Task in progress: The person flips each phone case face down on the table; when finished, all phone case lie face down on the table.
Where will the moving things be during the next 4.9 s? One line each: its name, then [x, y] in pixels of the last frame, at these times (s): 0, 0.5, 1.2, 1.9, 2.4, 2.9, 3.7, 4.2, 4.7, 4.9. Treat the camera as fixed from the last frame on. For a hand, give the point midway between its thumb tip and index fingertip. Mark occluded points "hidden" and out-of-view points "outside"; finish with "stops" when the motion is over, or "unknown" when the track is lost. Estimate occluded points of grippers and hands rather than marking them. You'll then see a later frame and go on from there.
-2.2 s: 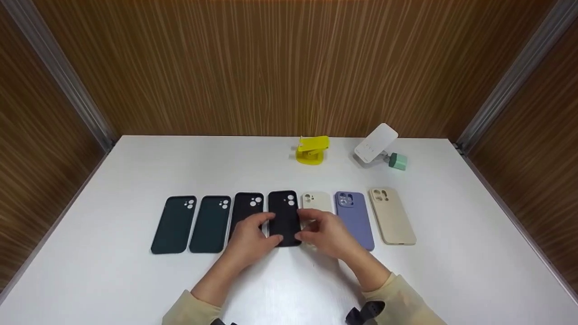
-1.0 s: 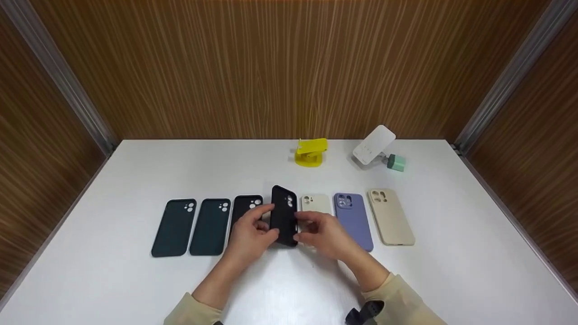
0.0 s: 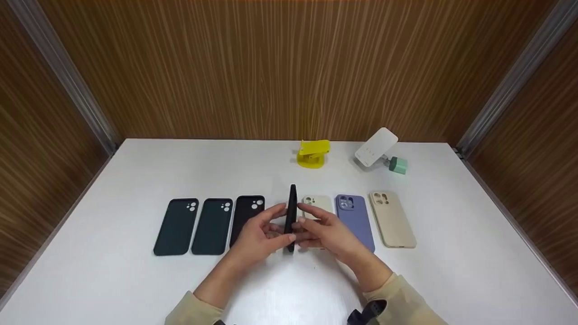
left hand: [295, 218] [302, 226] [302, 231] [298, 223] [288, 215] [279, 211] [278, 214] [278, 217] stops

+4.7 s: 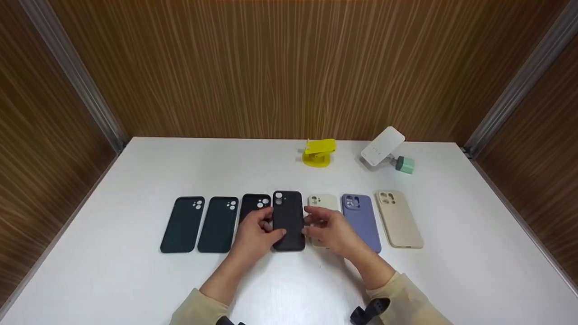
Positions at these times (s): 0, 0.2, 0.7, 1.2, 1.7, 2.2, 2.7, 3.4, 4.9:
left hand: [283, 218] [283, 218] [285, 220] [278, 207] [254, 207] [251, 213] [253, 213] [251, 211] [260, 211]
right hand: [309, 217] [309, 217] [309, 218] [307, 214] [279, 215] [272, 217] [272, 216] [270, 217] [269, 204]

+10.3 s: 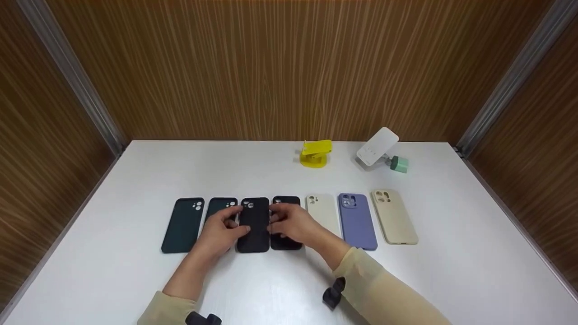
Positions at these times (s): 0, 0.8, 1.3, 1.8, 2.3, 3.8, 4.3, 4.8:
dark green phone case: [219, 224] [219, 224] [219, 224] [217, 224] [217, 224] [219, 220] [223, 219] [229, 219]
left hand: [250, 216] [217, 204] [210, 212] [211, 216] [214, 217] [216, 209] [221, 207] [233, 213]
right hand: [273, 215] [261, 210] [243, 214] [238, 216] [235, 217] [238, 213] [237, 207] [239, 201]

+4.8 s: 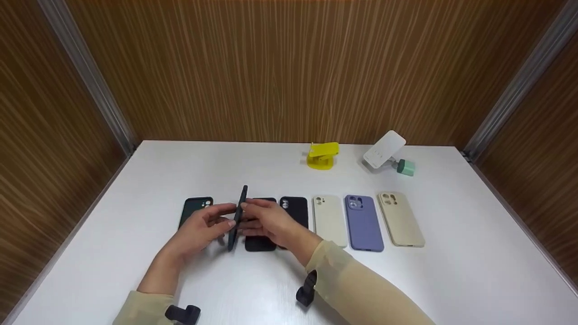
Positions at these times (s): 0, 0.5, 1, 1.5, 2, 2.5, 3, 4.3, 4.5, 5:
dark green phone case: [238, 218] [239, 219] [237, 218] [233, 212] [229, 211] [227, 213] [225, 215] [228, 221] stops
left hand: [241, 212] [244, 217] [240, 214] [232, 207] [226, 205] [223, 205] [221, 206] [222, 212] stops
right hand: [247, 201] [246, 203] [246, 203] [244, 197] [244, 198] [248, 202] [246, 205] [247, 212] stops

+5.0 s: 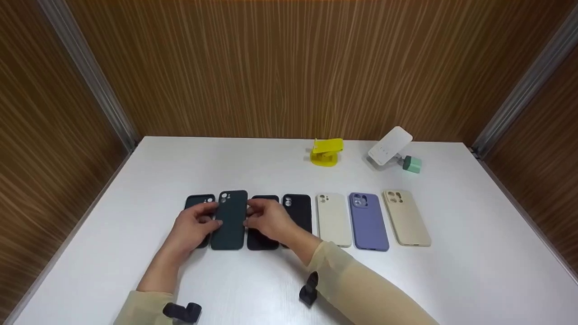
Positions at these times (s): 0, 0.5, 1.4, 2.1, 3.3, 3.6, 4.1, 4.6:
left hand: [224, 211] [224, 211] [218, 206] [188, 206] [194, 207] [193, 204] [195, 197] [202, 197]
right hand: [249, 210] [249, 209] [251, 204] [223, 208] [213, 210] [214, 211] [211, 210] [217, 198]

